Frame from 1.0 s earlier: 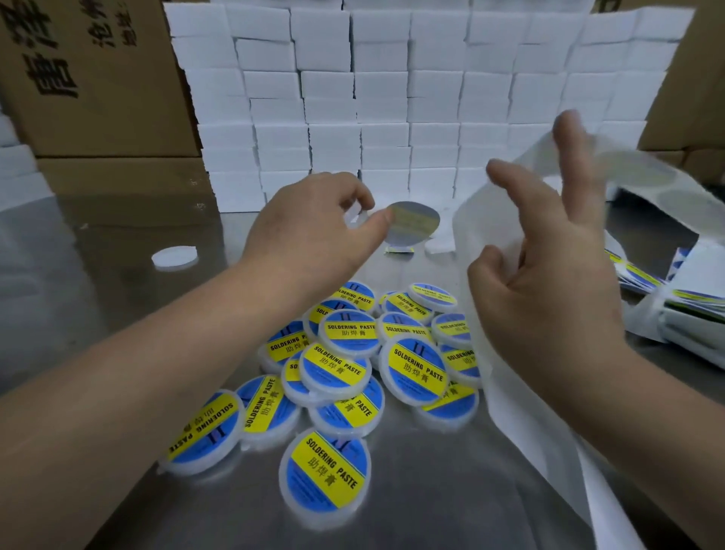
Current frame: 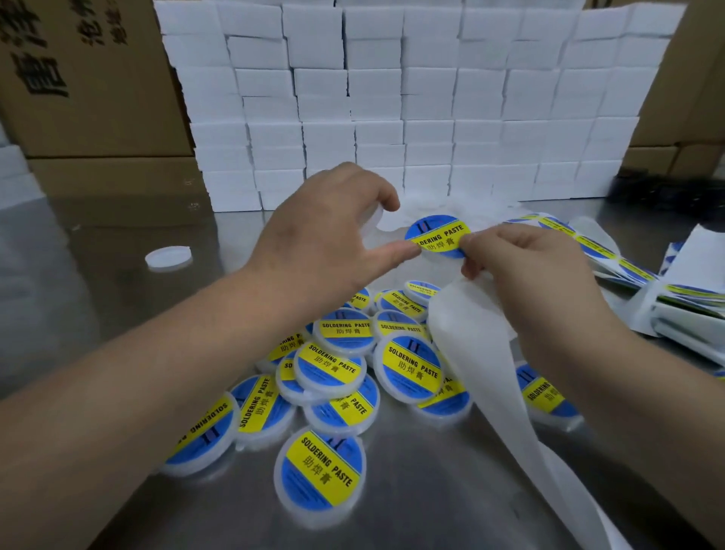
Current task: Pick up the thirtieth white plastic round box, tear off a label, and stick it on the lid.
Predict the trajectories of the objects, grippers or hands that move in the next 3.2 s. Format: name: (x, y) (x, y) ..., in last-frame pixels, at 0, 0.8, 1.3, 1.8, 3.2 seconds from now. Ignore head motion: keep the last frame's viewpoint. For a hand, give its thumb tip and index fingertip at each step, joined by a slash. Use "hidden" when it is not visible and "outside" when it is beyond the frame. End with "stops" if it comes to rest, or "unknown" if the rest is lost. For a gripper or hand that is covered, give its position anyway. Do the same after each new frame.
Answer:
white plastic round box: (372, 222) (383, 242) (400, 256) (400, 213) (332, 298)
round blue and yellow label: (437, 235) (404, 251) (404, 254) (402, 214) (332, 294)
long white label backing strip: (470, 329) (446, 350) (448, 358) (454, 358) (552, 361)
left hand: (421, 238)/(399, 201) (381, 187)/(413, 191) (417, 205)/(438, 207) (424, 191)/(443, 165) (362, 180)/(353, 159)
right hand: (459, 232)/(459, 272) (426, 248)/(417, 274) (422, 247)/(411, 269) (431, 247)/(424, 281) (519, 232)/(517, 212)

